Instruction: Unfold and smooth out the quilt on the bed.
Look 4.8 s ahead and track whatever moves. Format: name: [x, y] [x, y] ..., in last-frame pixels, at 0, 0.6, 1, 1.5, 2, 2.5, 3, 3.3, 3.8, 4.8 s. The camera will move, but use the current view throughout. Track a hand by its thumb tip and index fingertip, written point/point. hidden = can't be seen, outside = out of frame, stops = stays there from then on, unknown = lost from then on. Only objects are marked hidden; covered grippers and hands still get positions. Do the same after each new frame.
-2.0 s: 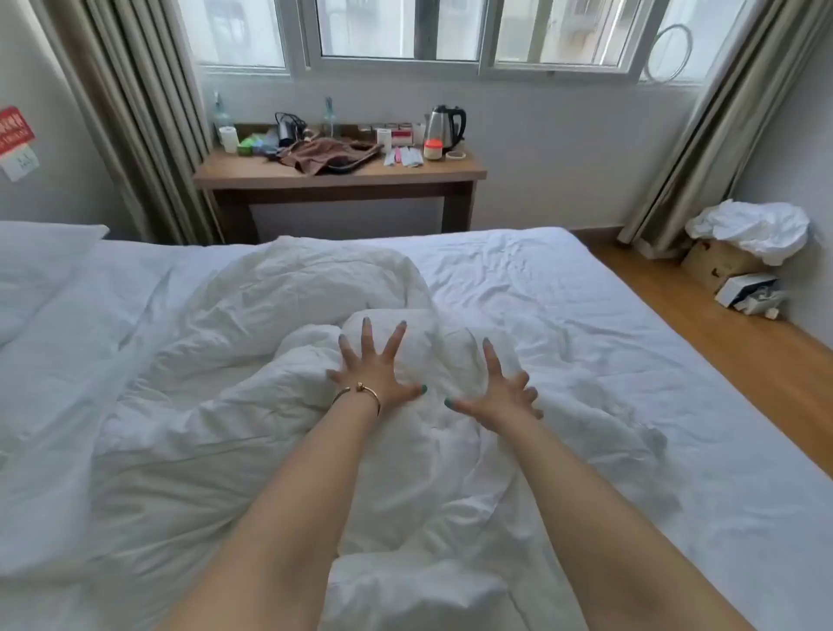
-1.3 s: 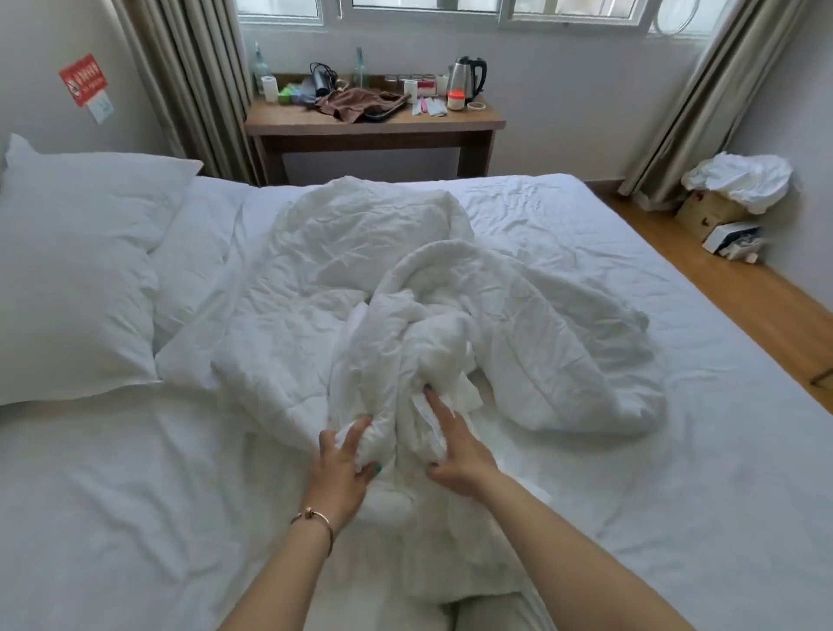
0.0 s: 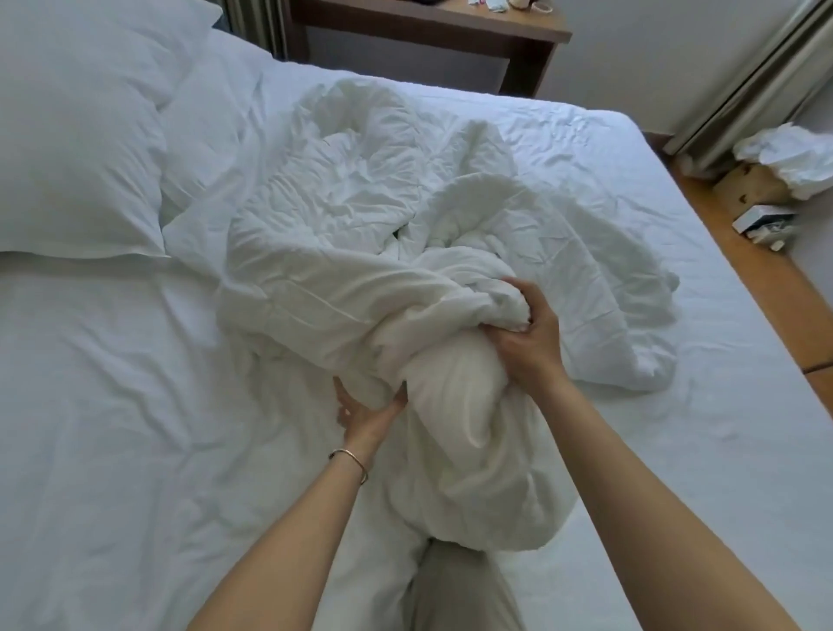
white quilt: [429, 286] [391, 285] [353, 330] [342, 334] [386, 423] [361, 412] [323, 392] [191, 441] [253, 405] [359, 221]
left hand: [407, 383]/[337, 373] [354, 283]/[377, 212] [298, 537]/[254, 466] [260, 598]/[269, 529] outside [121, 629]/[86, 592] [49, 616]/[50, 571] outside outside/[3, 515] [216, 227]/[186, 203]
right hand: [475, 319]/[492, 286] [426, 313]/[442, 237] [332, 550]/[336, 469] [360, 569]/[328, 512] outside/[395, 629] outside/[171, 538] [206, 473]/[188, 422] outside/[16, 460] [94, 542]/[94, 495] [248, 245]/[239, 205]

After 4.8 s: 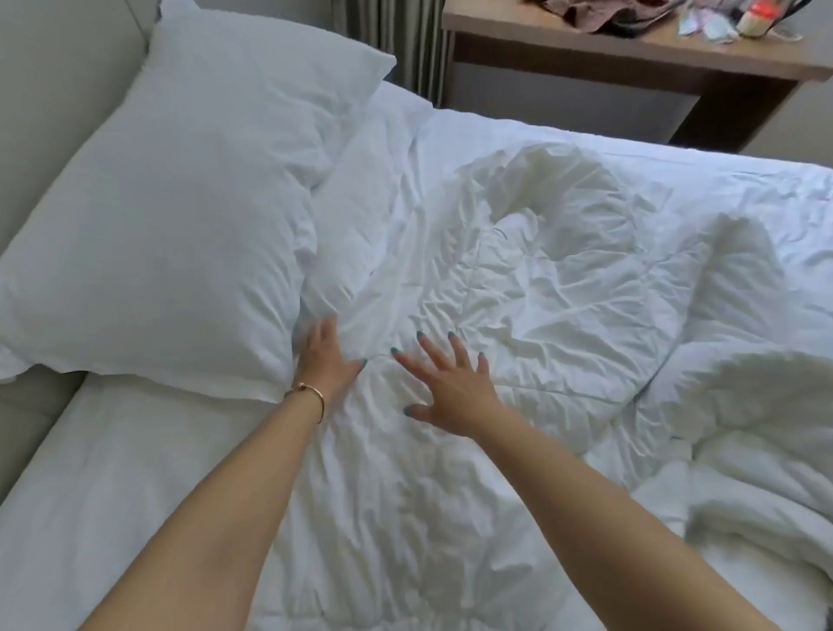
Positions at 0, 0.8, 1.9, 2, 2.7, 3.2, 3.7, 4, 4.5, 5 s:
white quilt: [586, 403] [514, 345] [446, 364] [446, 364] [446, 364] outside outside outside outside outside
left hand: [361, 358]/[329, 319] [340, 322]/[344, 261] outside outside outside outside outside outside outside outside
right hand: [405, 407]/[401, 345] [398, 339]/[409, 275] unknown

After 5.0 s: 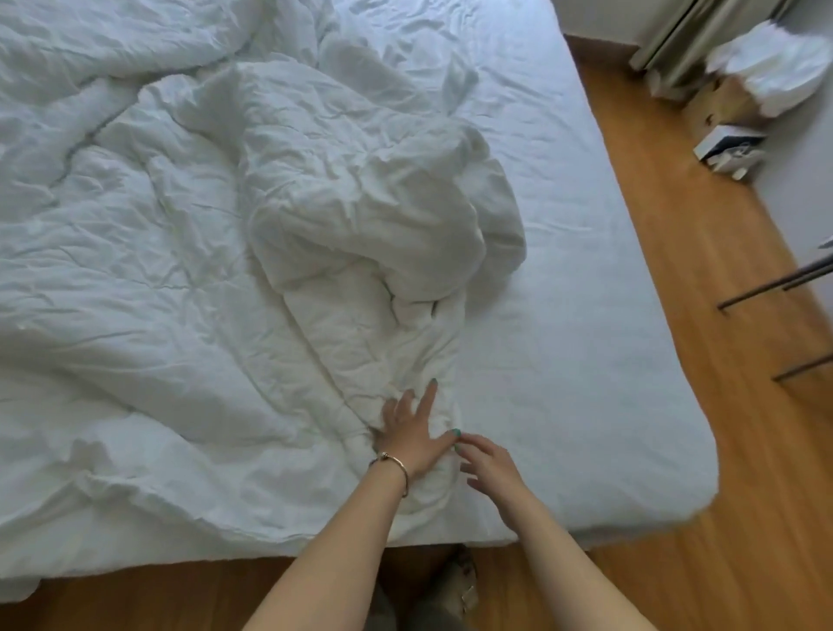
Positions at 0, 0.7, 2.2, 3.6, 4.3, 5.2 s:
white quilt: [234, 273] [367, 325] [589, 360] [611, 189] [537, 192] [618, 17]
left hand: [450, 434]/[429, 383] [538, 462]/[539, 464] [715, 477]/[668, 442] [700, 226]/[691, 227] [527, 258]/[496, 229] [614, 156]/[584, 164]
right hand: [454, 445]/[451, 434] [576, 420]/[588, 381] [753, 471]/[723, 442] [703, 200]/[682, 205] [538, 197]/[499, 167] [574, 46]/[548, 43]

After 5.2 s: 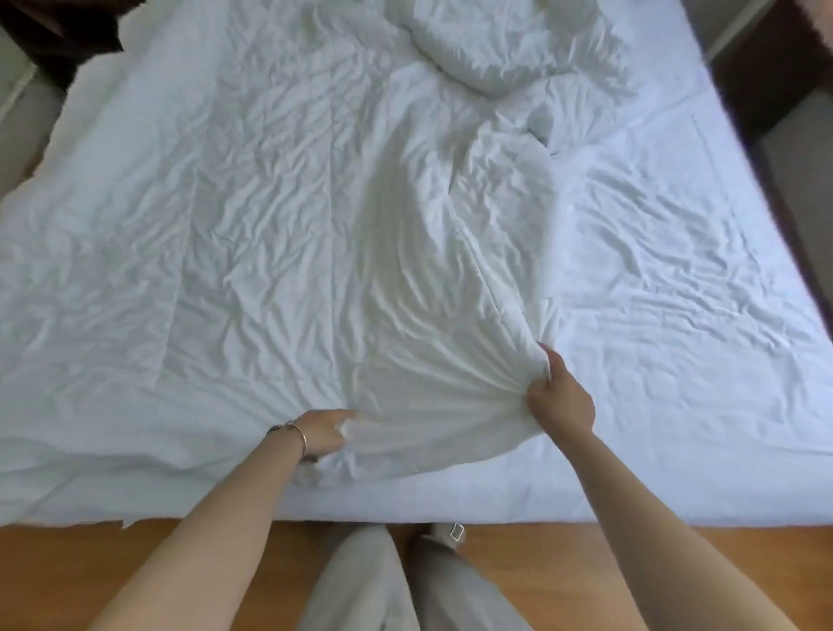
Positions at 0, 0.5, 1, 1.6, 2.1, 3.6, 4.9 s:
white quilt: [312, 234] [361, 232] [395, 228] [389, 223] [472, 229] [601, 292] [589, 303]
left hand: [342, 438]/[359, 412] [545, 340]/[535, 318] [480, 317]/[493, 263] [504, 302]/[518, 256] [568, 370]/[552, 327] [806, 467]/outside outside
right hand: [541, 388]/[535, 344] [572, 379]/[566, 356] [572, 304]/[572, 286] [581, 305]/[574, 259] [809, 457]/[790, 408] outside outside

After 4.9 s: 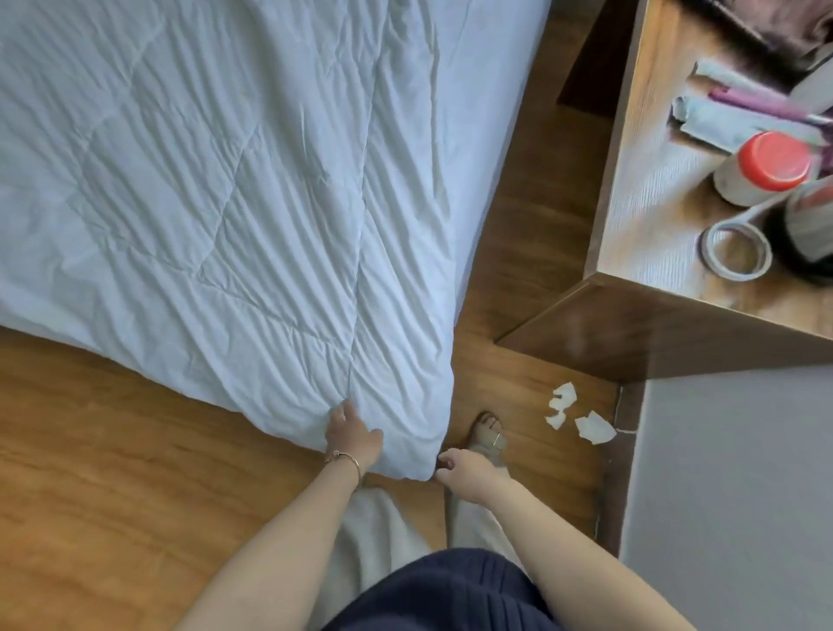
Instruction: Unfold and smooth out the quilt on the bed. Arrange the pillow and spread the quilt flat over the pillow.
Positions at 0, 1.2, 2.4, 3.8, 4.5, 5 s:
white quilt: [247, 182] [241, 124] [241, 124] [293, 26] outside outside
left hand: [378, 429]/[348, 402] [392, 298]/[383, 302] [441, 75]/[428, 92] [431, 0]/[437, 8] outside outside
right hand: [440, 469]/[441, 457] [418, 255]/[411, 231] [468, 74]/[455, 77] outside outside outside

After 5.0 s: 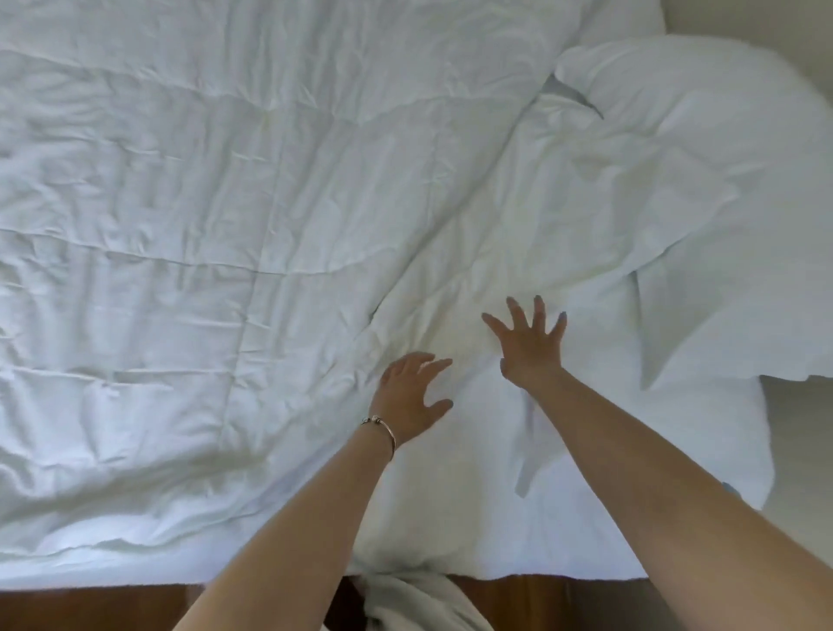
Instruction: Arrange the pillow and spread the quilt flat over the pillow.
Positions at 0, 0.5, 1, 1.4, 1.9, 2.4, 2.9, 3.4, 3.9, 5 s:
white quilt: [273, 221] [328, 219] [355, 239] [376, 264] [446, 171] [546, 117] [667, 183] [577, 243] [646, 337] [220, 86]
left hand: [448, 398]/[447, 356] [422, 366]/[450, 313] [511, 488]/[527, 461] [507, 486]/[492, 460] [713, 240]/[675, 217] [647, 197]/[655, 140] [830, 334]/outside [633, 454]/[673, 417] outside/[733, 573] [296, 353]/[349, 293]
right hand: [510, 358]/[488, 310] [544, 284]/[541, 271] [657, 386]/[657, 350] [623, 458]/[644, 409] [715, 352]/[694, 323] [778, 341]/[769, 324] [804, 439]/[831, 427] [706, 526]/[718, 522] outside outside

